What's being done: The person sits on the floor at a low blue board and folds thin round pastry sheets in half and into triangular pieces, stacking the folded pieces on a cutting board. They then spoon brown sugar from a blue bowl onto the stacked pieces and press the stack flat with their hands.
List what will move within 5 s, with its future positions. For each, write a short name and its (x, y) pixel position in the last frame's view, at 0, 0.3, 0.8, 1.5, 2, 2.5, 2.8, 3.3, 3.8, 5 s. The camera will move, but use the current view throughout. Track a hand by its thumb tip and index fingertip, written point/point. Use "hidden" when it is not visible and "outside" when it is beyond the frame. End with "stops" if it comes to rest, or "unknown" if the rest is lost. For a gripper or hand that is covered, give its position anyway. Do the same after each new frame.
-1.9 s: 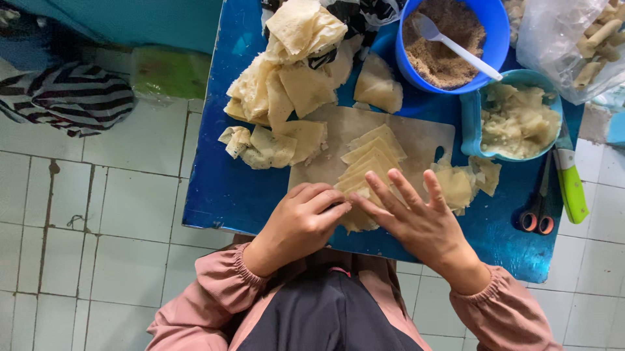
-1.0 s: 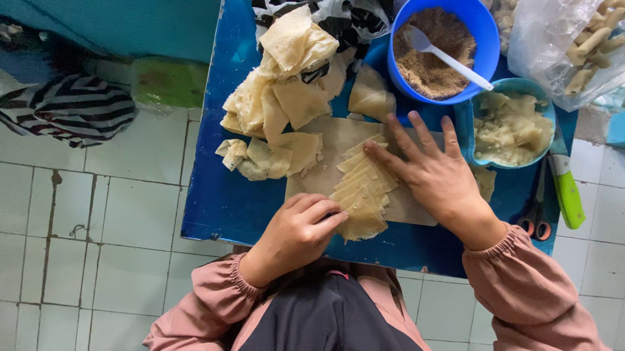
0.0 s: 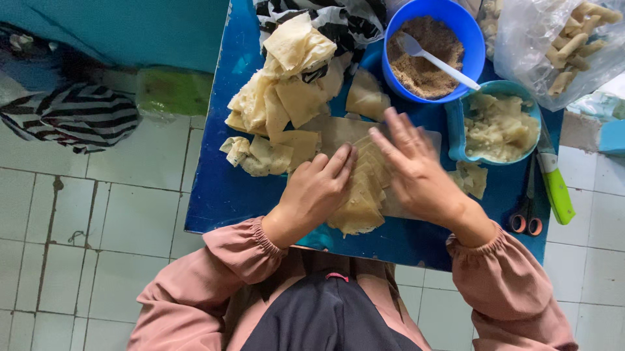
triangular pastry piece: (357, 214) (357, 214) (357, 214) (357, 214) (357, 214) (357, 214) (357, 214) (357, 214) (357, 214) (342, 212)
left hand: (345, 178)/(352, 147) (343, 182)/(354, 149) (342, 184)/(354, 150) (342, 184)/(354, 155) (344, 183)/(355, 153) (344, 180)/(355, 150) (347, 178)/(358, 145) (315, 179)/(322, 146) (287, 191)/(282, 164) (327, 199)/(319, 198)
right hand: (386, 170)/(373, 132) (375, 176)/(369, 136) (407, 168)/(371, 145) (463, 205)/(503, 147) (464, 217)/(476, 160) (485, 217)/(490, 169) (432, 202)/(444, 166) (453, 196)/(458, 169) (416, 225)/(426, 185) (361, 215)/(364, 191)

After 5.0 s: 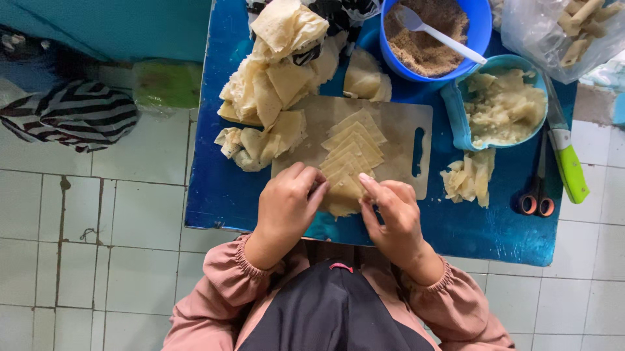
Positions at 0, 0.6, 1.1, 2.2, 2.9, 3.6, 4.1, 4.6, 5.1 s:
white plastic spoon: (440, 36) (440, 36) (440, 36) (448, 4) (437, 23) (445, 166) (413, 200) (457, 142) (448, 59)
triangular pastry piece: (343, 198) (346, 188) (421, 150) (411, 168) (412, 171) (409, 179) stops
left hand: (327, 185)/(319, 184) (327, 184)/(320, 183) (339, 182)/(337, 176) (381, 184)/(393, 163) (383, 185)/(396, 162) (375, 186)/(384, 160) (377, 185)/(384, 155) (384, 186)/(391, 158) (383, 187)/(386, 179)
right hand: (364, 200)/(365, 175) (346, 218)/(334, 197) (424, 172)/(464, 130) outside (498, 6)/(467, 18) (500, 163)/(470, 163) (423, 237)/(422, 220) (476, 169)/(469, 162) (454, 116)/(461, 109)

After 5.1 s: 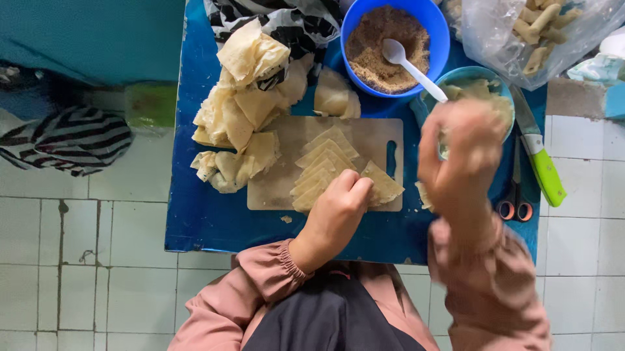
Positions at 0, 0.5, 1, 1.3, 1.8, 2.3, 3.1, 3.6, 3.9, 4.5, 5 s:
left hand: (364, 197)/(367, 189) (364, 198)/(360, 192) (366, 198)/(364, 189) (368, 200)/(374, 184) (362, 212)/(364, 200) (362, 190)/(360, 186) (359, 192)/(359, 188) (365, 200)/(370, 185) (357, 194)/(364, 180) (353, 201)/(360, 169) (363, 195)/(369, 160)
right hand: (423, 125)/(429, 119) (386, 186)/(390, 179) (386, 193)/(389, 181) (382, 188)/(387, 183) (387, 199)/(384, 189) (379, 191)/(382, 184) (378, 196)/(380, 187) (372, 197)/(377, 187) (379, 198)/(380, 188) (382, 195)/(380, 169) (386, 188)/(381, 170)

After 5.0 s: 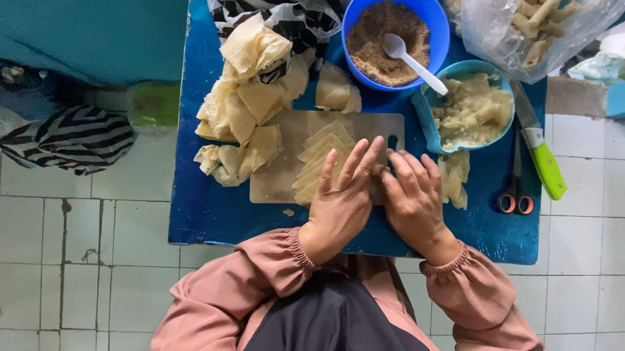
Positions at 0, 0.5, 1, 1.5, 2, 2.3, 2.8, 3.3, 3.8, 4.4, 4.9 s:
white plastic spoon: (414, 64) (414, 64) (414, 64) (414, 64) (414, 64) (414, 64) (414, 57) (428, 55) (435, 155) (394, 214) (430, 182)
triangular pastry piece: (378, 170) (371, 163) (544, 76) hidden hidden hidden hidden hidden hidden hidden hidden
triangular pastry piece: (301, 194) (301, 194) (301, 194) (328, 196) (340, 187) (373, 190) (383, 189) (384, 189) (376, 190) stops
left hand: (364, 190)/(370, 155) (352, 174)/(353, 128) (308, 167)/(300, 141) (312, 176)/(309, 172) (308, 177)/(305, 173) (314, 186)/(317, 174) (357, 191)/(358, 186) (362, 192)/(363, 186) (355, 195)/(355, 180) (354, 195)/(356, 174) (358, 194)/(363, 176)
right hand: (387, 183)/(382, 166) (381, 173)/(378, 154) (533, 108)/(534, 103) (373, 213)/(357, 198) (382, 215)/(369, 197) (413, 209)/(397, 189) (424, 69)/(431, 57) (459, 46)/(443, 52) (489, 162)/(468, 161) (420, 242)/(417, 234) (471, 202)/(459, 192)

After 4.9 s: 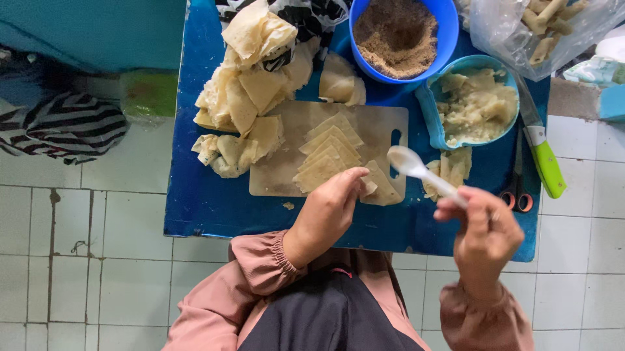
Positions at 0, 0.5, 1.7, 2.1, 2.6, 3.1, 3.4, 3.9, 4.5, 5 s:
white plastic spoon: (433, 178) (422, 42) (423, 50) stops
triangular pastry piece: (380, 185) (379, 188) (374, 184) (373, 183) (375, 180) (371, 178) (370, 176) (376, 181) (371, 175) (368, 163)
left hand: (359, 189)/(364, 171) (365, 194)/(363, 190) (364, 198)/(369, 177) (357, 209)/(362, 199) (366, 194)/(362, 187) (358, 189)/(353, 184) (361, 181)/(356, 171) (365, 192)/(374, 173) (353, 197)/(361, 173) (320, 178)/(329, 140)
right hand: (471, 199)/(460, 189) (447, 59)/(455, 38) (381, 200)/(385, 186) (381, 212)/(381, 198) (379, 192)/(383, 187) (381, 188)/(385, 182) (375, 196)/(375, 184) (378, 194)/(380, 179) (380, 199)/(378, 177) (377, 173)/(376, 151)

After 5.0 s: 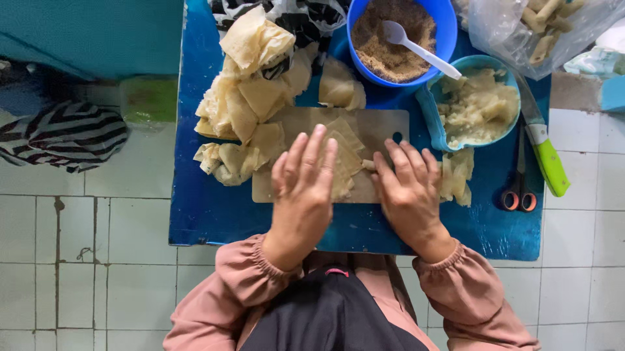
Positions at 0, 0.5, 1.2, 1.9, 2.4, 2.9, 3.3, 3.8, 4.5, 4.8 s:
white plastic spoon: (421, 51) (421, 51) (421, 51) (421, 51) (421, 51) (421, 51) (421, 51) (418, 35) (461, 54) (432, 174)
triangular pastry piece: (339, 182) (339, 182) (336, 181) (379, 187) (379, 187) (379, 187) (379, 187) (390, 187) (381, 185) (378, 185)
clear plastic bag of pastry rolls: (535, 25) (535, 25) (535, 25) (548, 0) outside (549, 21) stops
left hand: (321, 180)/(329, 143) (311, 167)/(309, 157) (313, 158)/(307, 152) (311, 160)/(309, 156) (314, 161)/(311, 157) (312, 168)/(313, 158) (351, 198)/(348, 195) (368, 200)/(370, 195) (357, 192)/(362, 175) (354, 192)/(358, 172)
right hand: (378, 174)/(377, 152) (580, 43)/(579, 27) (375, 209)/(363, 196) (582, 13)/(582, 3) outside (605, 29)/(596, 39) (479, 89)/(484, 91) (426, 32)/(429, 28) (507, 48)/(485, 51) (476, 170)/(456, 169)

